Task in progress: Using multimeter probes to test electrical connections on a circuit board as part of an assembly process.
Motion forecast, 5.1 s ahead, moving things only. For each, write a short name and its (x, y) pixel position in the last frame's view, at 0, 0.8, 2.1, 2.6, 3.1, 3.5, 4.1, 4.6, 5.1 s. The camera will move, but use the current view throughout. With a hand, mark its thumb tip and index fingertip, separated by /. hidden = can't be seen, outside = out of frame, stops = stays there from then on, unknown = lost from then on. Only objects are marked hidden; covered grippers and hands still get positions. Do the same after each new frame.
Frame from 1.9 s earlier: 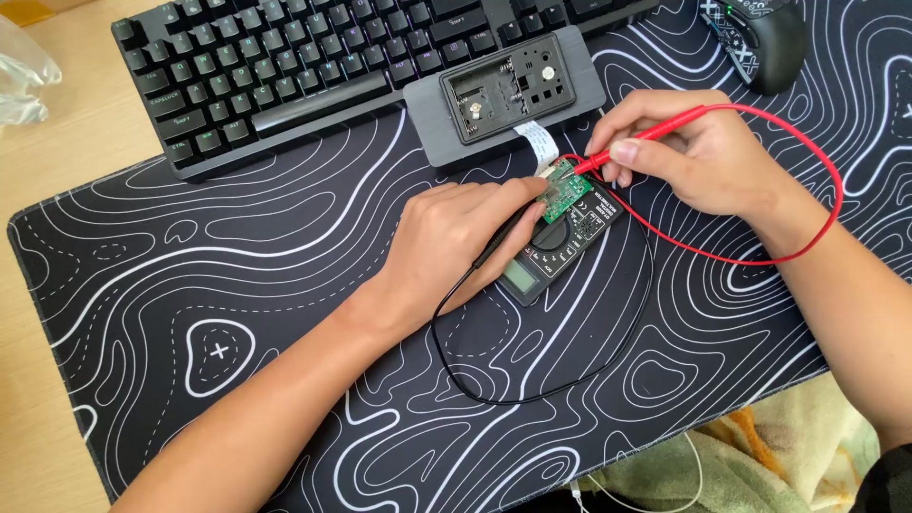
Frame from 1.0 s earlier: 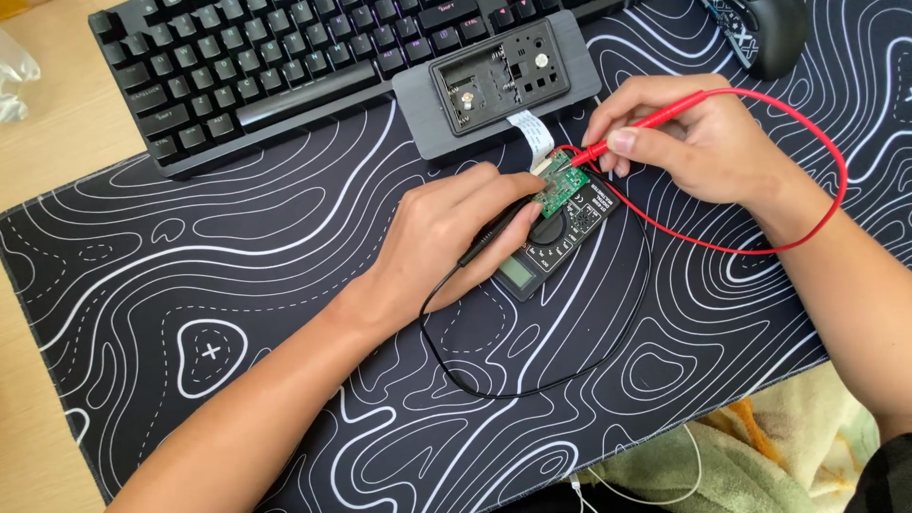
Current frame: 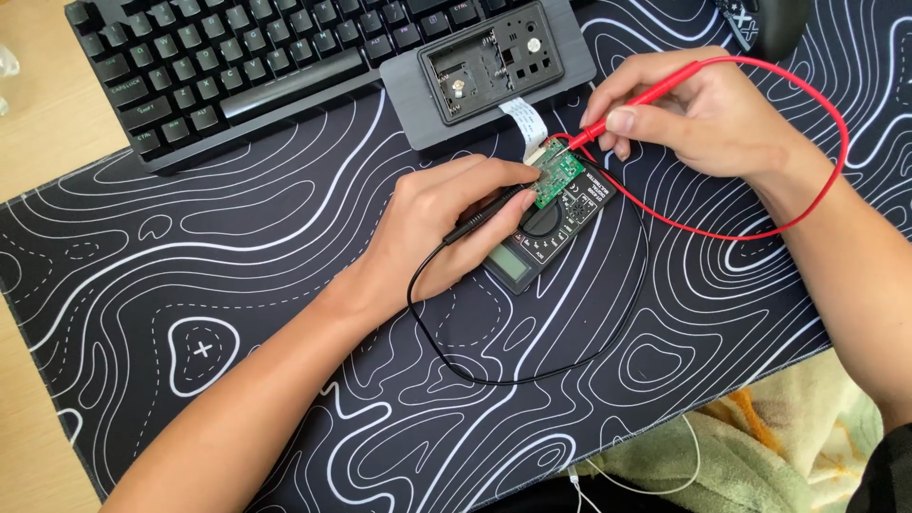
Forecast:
red multimeter probe: (634, 104) (627, 114) (627, 120) (630, 125) (637, 111) (633, 118) stops
right hand: (606, 122)/(587, 120) (600, 143)/(582, 128) (597, 144)/(586, 134) (601, 149)/(587, 139) (608, 133)/(594, 125) (599, 142)/(590, 133) (598, 147)/(587, 139) (598, 140)/(593, 135) (599, 136)/(589, 127)

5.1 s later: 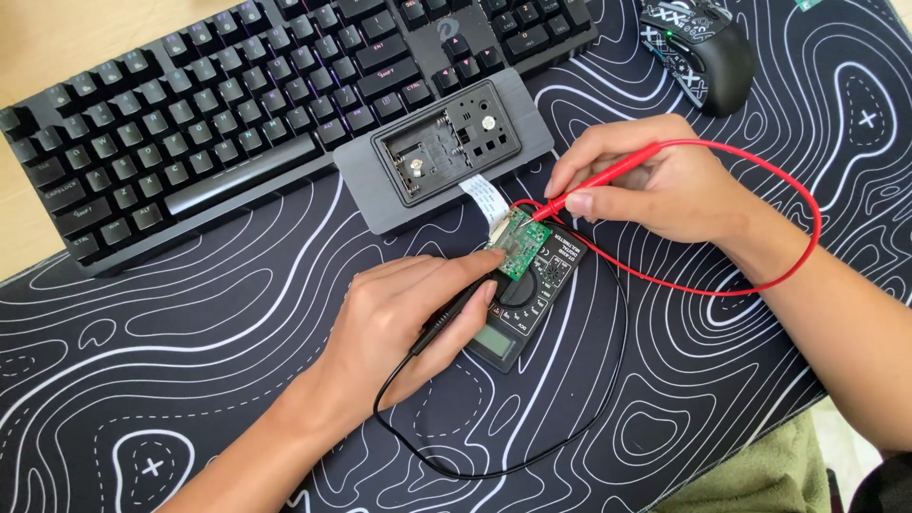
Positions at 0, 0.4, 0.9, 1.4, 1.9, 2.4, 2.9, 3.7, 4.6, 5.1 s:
left hand: (492, 288)/(502, 257) (490, 286)/(507, 249) (491, 285)/(507, 247) (489, 285)/(497, 252) (487, 281)/(488, 254) (482, 281)/(484, 262) (485, 278)/(486, 255) (488, 278)/(491, 252) (486, 280)/(486, 260) (545, 466)/(554, 499)
right hand: (564, 201)/(553, 192) (561, 216)/(543, 203) (547, 210)/(539, 212) stops

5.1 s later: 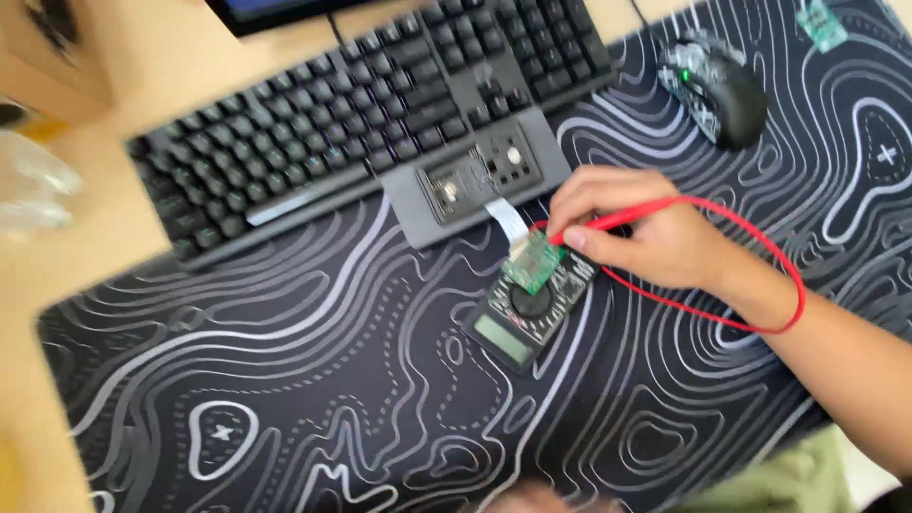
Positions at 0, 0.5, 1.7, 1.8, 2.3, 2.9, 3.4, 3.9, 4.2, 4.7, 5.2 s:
red multimeter probe: (613, 221) (603, 214) (606, 220) (602, 222) (533, 229) (589, 240) stops
black multimeter probe: hidden hidden hidden hidden (376, 332) (419, 335) (417, 329) (429, 316) (426, 314) (428, 315) (425, 308)
small green circuit board with ribbon cable: (534, 262) (534, 262) (534, 262) (534, 262) (468, 273) (509, 277) stops
right hand: (562, 233)/(548, 237) (558, 233)/(546, 233) (559, 233)/(546, 237) (557, 233)/(544, 237) (489, 245)/(481, 252) (537, 254)/(524, 255) stops

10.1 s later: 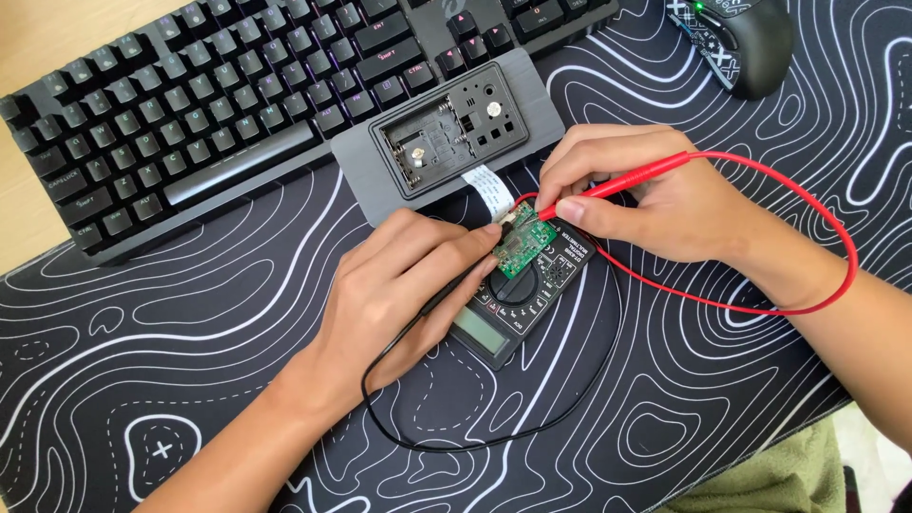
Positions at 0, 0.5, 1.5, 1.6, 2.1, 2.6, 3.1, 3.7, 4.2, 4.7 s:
black multimeter probe: (447, 289) (443, 306) (462, 308) (464, 314) (466, 314) (464, 316) (462, 315) (459, 317) (459, 319) (461, 307)

